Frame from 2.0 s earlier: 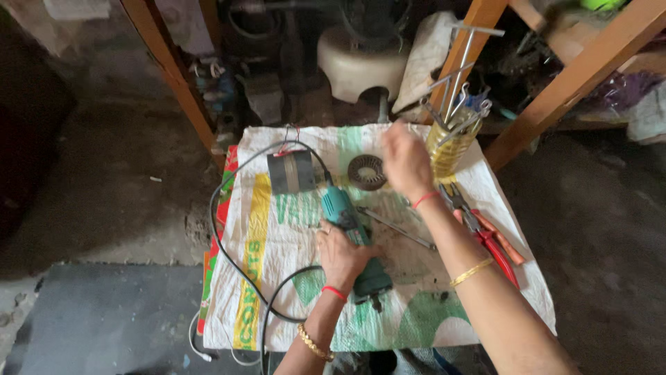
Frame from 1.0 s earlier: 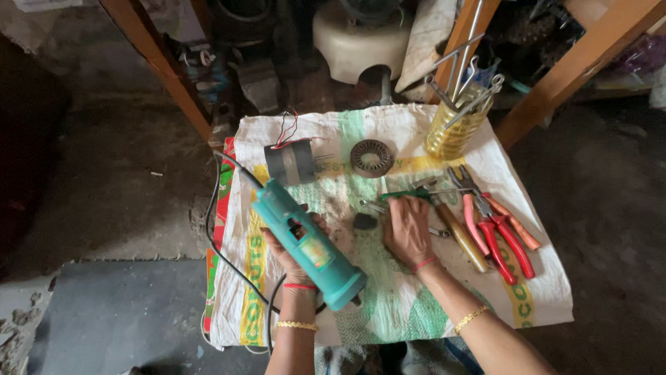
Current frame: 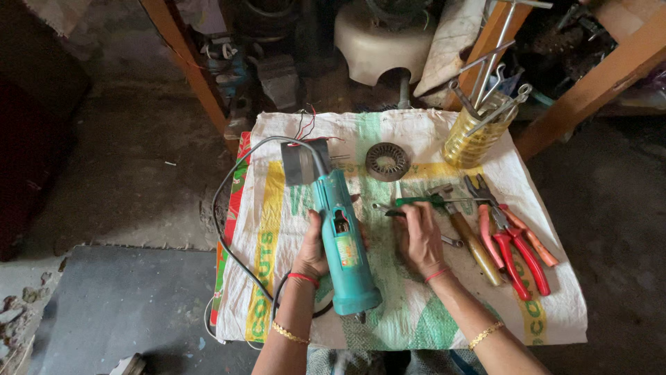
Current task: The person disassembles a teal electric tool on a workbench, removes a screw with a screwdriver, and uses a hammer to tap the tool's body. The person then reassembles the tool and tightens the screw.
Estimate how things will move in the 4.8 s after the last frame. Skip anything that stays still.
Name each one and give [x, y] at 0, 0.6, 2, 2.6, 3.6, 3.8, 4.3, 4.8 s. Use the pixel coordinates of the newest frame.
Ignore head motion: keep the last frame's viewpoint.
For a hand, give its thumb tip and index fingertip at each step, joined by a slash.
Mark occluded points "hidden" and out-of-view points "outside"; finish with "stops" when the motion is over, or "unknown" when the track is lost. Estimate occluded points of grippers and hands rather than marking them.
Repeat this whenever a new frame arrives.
teal electric grinder: [346, 245] [348, 243] [350, 241] [350, 244] [312, 264] [324, 264] [376, 251] [378, 247]
small black plastic cover: [395, 214] [342, 212] [341, 216] [344, 216] [295, 241] [310, 239] [369, 224] [373, 222]
left hand: [306, 212]/[354, 197] [324, 206]/[351, 208] [327, 206]/[348, 207] [339, 230]/[356, 216] [295, 255]/[321, 234] [312, 250]/[341, 241] [370, 232]/[376, 222] [370, 231]/[378, 218]
right hand: [406, 214]/[403, 205] [340, 215]/[347, 193] [342, 225]/[342, 208] [351, 224]/[349, 205] [330, 240]/[322, 231] [358, 243]/[353, 235] [426, 240]/[423, 228] [423, 245]/[424, 216]

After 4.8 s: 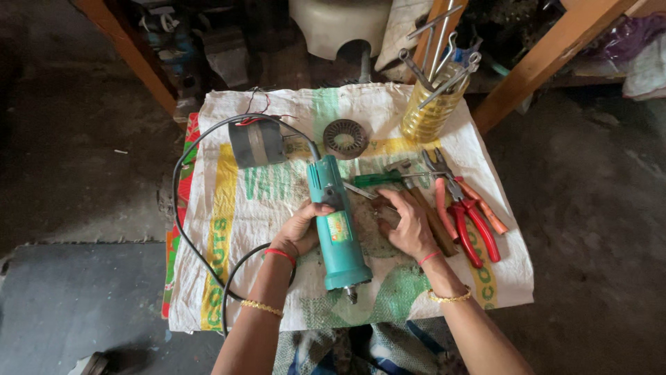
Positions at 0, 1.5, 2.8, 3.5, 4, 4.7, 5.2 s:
green-handled screwdriver: [384, 178] [384, 178] [384, 178] [384, 178] [384, 178] [384, 178] [363, 174]
right hand: [381, 220]/[381, 190] [336, 188]/[331, 184] [337, 197]/[330, 183] [331, 183]/[331, 176] [328, 186]/[330, 183] [330, 186]/[343, 185] [376, 178]/[364, 169]

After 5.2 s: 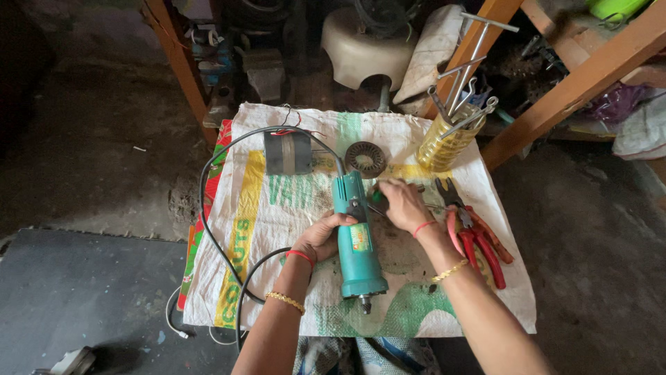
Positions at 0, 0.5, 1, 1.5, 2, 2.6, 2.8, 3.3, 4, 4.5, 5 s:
teal electric grinder: [358, 236] [361, 237] [362, 239] [362, 238] [363, 237] [363, 237] [363, 238] [365, 240] [380, 242] [371, 245] [371, 245]
green-handled screwdriver: [385, 195] [409, 164] [392, 188] [386, 204] [386, 204] [386, 204] [386, 204] [386, 204] [397, 210] [408, 202] [381, 164]
small black plastic cover: [356, 209] [358, 211] [360, 214] [358, 212] [359, 211] [359, 211] [359, 212] [360, 214] [374, 214] [364, 215] [364, 215]
small metal screw: [355, 203] [356, 204] [359, 207] [356, 205] [357, 204] [358, 205] [358, 206] [357, 208] [370, 208] [361, 207] [361, 207]
left hand: [350, 221]/[358, 215] [352, 222]/[360, 213] [352, 222]/[361, 215] [353, 222]/[362, 215] [353, 221]/[363, 214] [353, 223]/[364, 212] [353, 221]/[364, 214] [349, 223]/[349, 217] [360, 222]/[357, 215] [347, 224]/[327, 204] [371, 181]/[372, 179]
right hand: [392, 201]/[383, 193] [396, 150]/[400, 131] [384, 194]/[382, 174] [417, 246]/[407, 235] [383, 217]/[384, 213] [378, 224]/[375, 217] [386, 230]/[379, 221] [390, 222]/[391, 211] [391, 223]/[399, 215] [399, 216]/[407, 207] [377, 202]/[376, 181]

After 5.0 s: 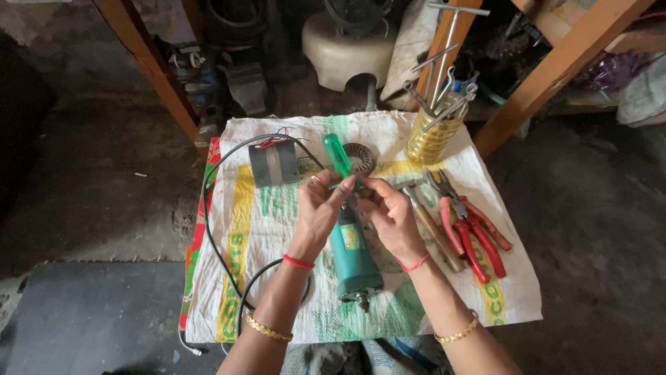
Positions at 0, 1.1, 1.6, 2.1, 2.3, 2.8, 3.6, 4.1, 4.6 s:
green-handled screwdriver: [342, 165] [279, 168] [341, 204] [354, 209] [359, 207] [349, 202] [339, 193] [364, 154] [349, 141]
left hand: [352, 182]/[354, 179] [240, 166]/[262, 161] [321, 195]/[327, 194] [329, 194]/[333, 191] [339, 194]/[340, 190] [336, 179]/[332, 183] [300, 125]/[314, 164] [343, 125]/[348, 104] [354, 222]/[344, 201]
right hand: [361, 202]/[357, 181] [428, 220]/[418, 221] [392, 210]/[409, 204] [385, 228]/[397, 229] [381, 224]/[396, 225] [381, 236]/[377, 233] [367, 225]/[367, 235] [359, 161]/[356, 145] [358, 148]/[365, 117]

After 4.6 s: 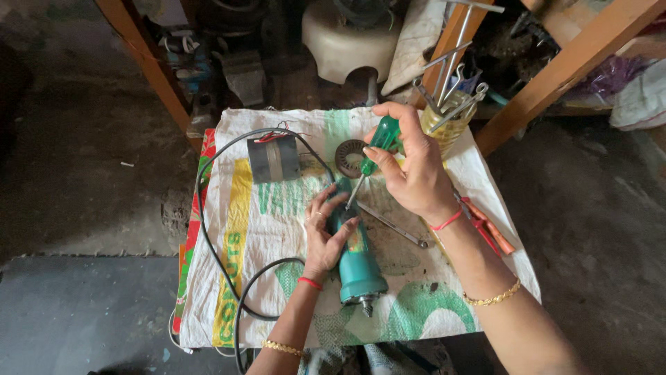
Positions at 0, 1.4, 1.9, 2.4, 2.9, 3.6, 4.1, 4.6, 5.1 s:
green-handled screwdriver: [377, 151] [371, 162] [356, 164] [351, 165] [356, 166] [349, 167] [349, 168] [355, 161] [353, 166]
right hand: [368, 147]/[378, 113] [362, 162]/[367, 135] [349, 159]/[357, 131] [342, 164]/[349, 142] [341, 149]/[356, 141] [352, 159]/[344, 137] [338, 162]/[352, 146] [341, 156]/[364, 140] [355, 157]/[357, 142]

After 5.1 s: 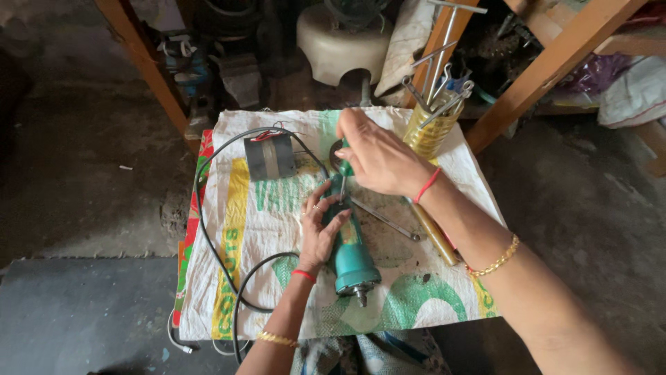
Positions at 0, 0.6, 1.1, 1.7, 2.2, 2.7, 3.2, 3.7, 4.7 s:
left hand: [350, 214]/[342, 197] [368, 143]/[338, 105] [370, 185]/[365, 151] [386, 162]/[372, 145] [374, 178]/[372, 160] [380, 157]/[373, 150] [381, 166]/[378, 152] [380, 157]/[378, 146] [379, 170]/[367, 150]
right hand: [348, 149]/[350, 135] [322, 135]/[359, 132] [324, 117]/[337, 133] [345, 91]/[352, 112] [331, 98]/[339, 119] [331, 92]/[337, 110] [339, 95]/[340, 114] [336, 97]/[341, 104] [327, 113]/[326, 123]

